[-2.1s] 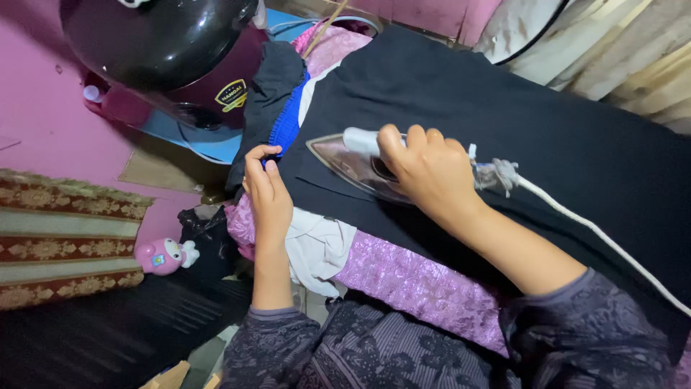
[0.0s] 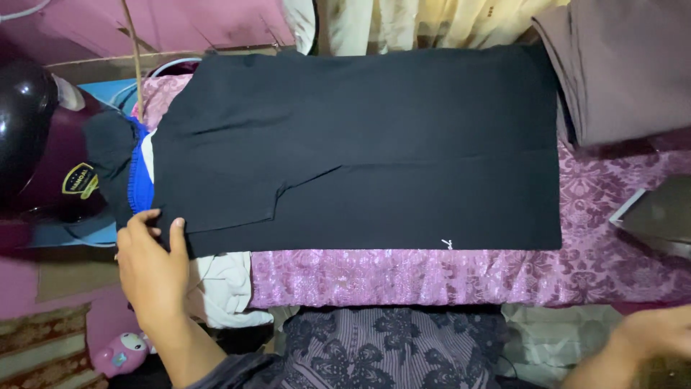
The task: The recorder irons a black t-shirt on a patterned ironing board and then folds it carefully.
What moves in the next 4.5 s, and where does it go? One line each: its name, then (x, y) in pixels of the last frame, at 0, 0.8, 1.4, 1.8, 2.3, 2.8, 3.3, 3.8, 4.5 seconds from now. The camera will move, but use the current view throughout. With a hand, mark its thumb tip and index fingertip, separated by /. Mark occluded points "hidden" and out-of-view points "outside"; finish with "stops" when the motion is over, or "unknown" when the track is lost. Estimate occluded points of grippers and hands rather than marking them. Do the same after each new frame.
black t-shirt: (362, 151) (358, 153) (365, 186) (379, 172) (362, 133) (360, 177) (355, 185) (352, 191) (352, 196)
left hand: (179, 221)/(152, 215) (149, 228)/(122, 227) (159, 172)/(126, 153) (230, 67)/(208, 62) (163, 14)/(162, 16) (130, 156)/(136, 143) (153, 191)/(151, 187) (182, 229)/(156, 210) (170, 157)/(155, 157)

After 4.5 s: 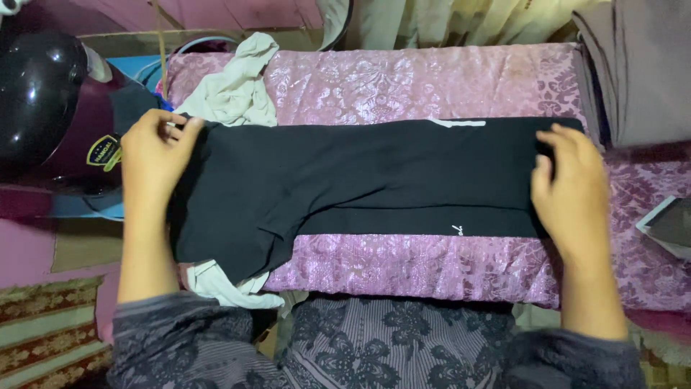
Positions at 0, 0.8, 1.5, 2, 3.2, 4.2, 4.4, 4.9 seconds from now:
black t-shirt: (373, 182) (363, 179) (376, 175) (394, 160) (372, 141) stops
left hand: (195, 123)/(180, 122) (155, 93)/(154, 119) (193, 104)/(187, 91) (246, 95)/(232, 88) (281, 176)/(284, 164) (300, 173)/(317, 152) (304, 180)/(322, 162) (342, 176)/(348, 169)
right hand: (543, 160)/(547, 141) (508, 150)/(538, 110) (542, 134)/(545, 104) (598, 135)/(611, 129) (385, 174)/(385, 168) (381, 166)/(381, 159) (384, 176)/(384, 167) (394, 178)/(385, 166)

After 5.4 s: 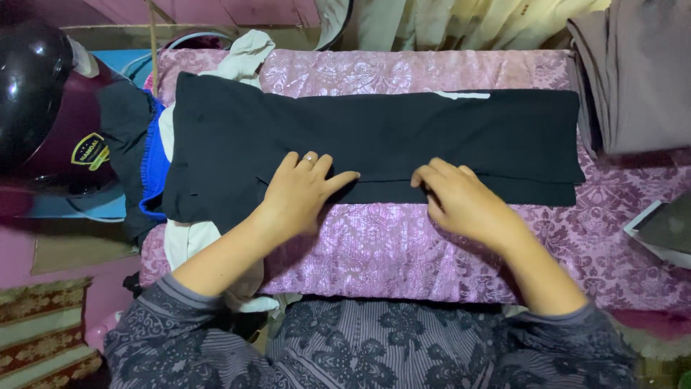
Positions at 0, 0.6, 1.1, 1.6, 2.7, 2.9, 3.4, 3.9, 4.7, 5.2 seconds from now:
clothes iron: (662, 232) (662, 232) (662, 232) hidden (505, 113) (513, 122) (514, 165) (559, 144) (550, 134) (489, 135)
left hand: (320, 200)/(356, 172) (394, 194)/(416, 177) (404, 219)/(414, 167) (401, 227)/(406, 171) (402, 224)/(404, 171) (404, 224)/(404, 171) (404, 224)/(406, 171) (403, 225)/(406, 173) (422, 232)/(419, 170) (427, 238)/(424, 177)
right hand: (435, 192)/(422, 181) (488, 179)/(485, 170) unknown

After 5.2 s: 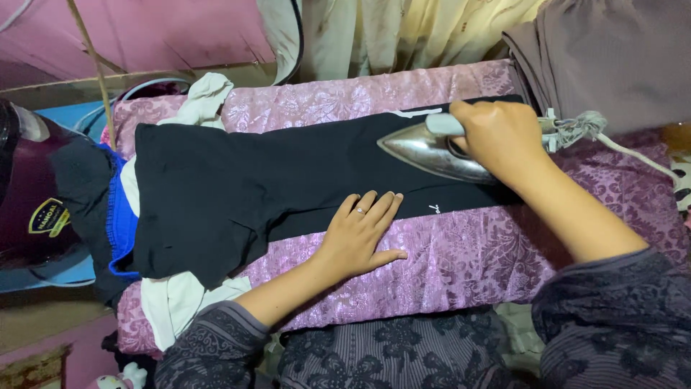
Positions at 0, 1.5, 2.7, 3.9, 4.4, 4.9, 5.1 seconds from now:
black t-shirt: (335, 173) (335, 173) (335, 173) (335, 173) (333, 205) (338, 176) (338, 176)
clothes iron: (448, 149) (432, 164) (420, 180) (343, 187) (313, 170) (328, 167) (327, 154)
left hand: (406, 253)/(396, 195) (403, 243)/(396, 199) (320, 210)/(303, 202) (262, 207)/(250, 197) (151, 149)/(124, 155) (191, 160)/(169, 149) (271, 219)/(267, 204)
right hand: (453, 136)/(461, 121) (437, 150)/(442, 133) (427, 173)/(424, 161) (349, 176)/(347, 161) (321, 161)/(316, 146) (334, 158)/(334, 141) (329, 139)/(334, 126)

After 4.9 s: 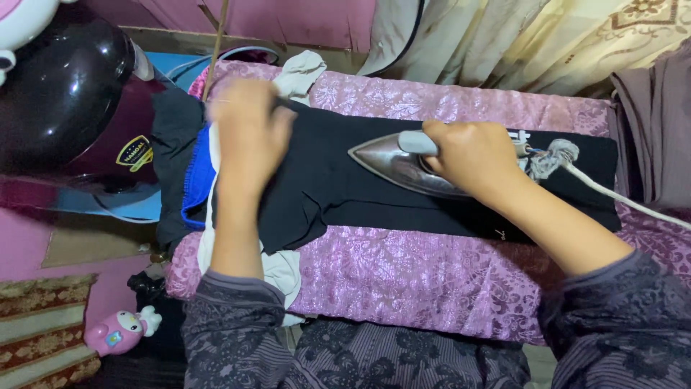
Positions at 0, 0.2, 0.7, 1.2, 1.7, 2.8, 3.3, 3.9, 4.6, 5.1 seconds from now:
clothes iron: (416, 162) (417, 149) (453, 153) (490, 201) (588, 202) (539, 196) (590, 199) (612, 191) (651, 304) (635, 282)
left hand: (290, 121)/(277, 105) (347, 198)/(347, 182) (340, 207)/(349, 189) (341, 207)/(351, 189) (343, 206)/(351, 185) (338, 193)/(348, 188) (337, 191)/(350, 188) (337, 192)/(349, 189) (352, 191)/(348, 186) (288, 137)/(289, 121)
right hand: (425, 154)/(430, 138) (423, 135)/(433, 123) (463, 131)/(476, 121) (506, 197)/(507, 182) (609, 185)/(627, 186) (555, 186)/(573, 179) (608, 164)/(652, 169) (646, 147)/(690, 162) outside unknown

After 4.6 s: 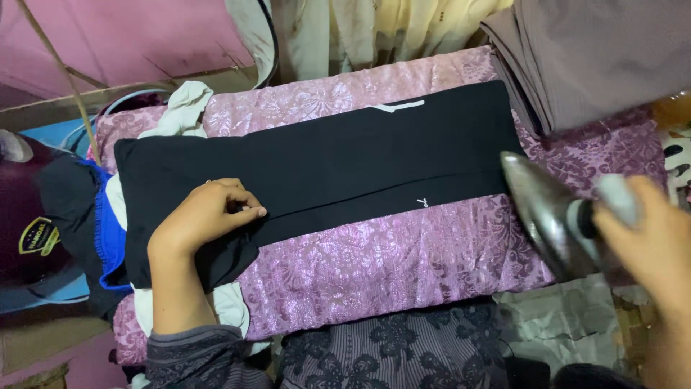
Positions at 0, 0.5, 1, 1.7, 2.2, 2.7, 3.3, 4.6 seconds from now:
clothes iron: (567, 221) (549, 206) stops
left hand: (261, 213)/(258, 209) (172, 185)/(169, 169) (128, 193)/(113, 191) (158, 207)/(153, 205) (185, 310)/(175, 283) (152, 308)/(148, 297) (179, 302)/(181, 268) (138, 199)/(131, 190)

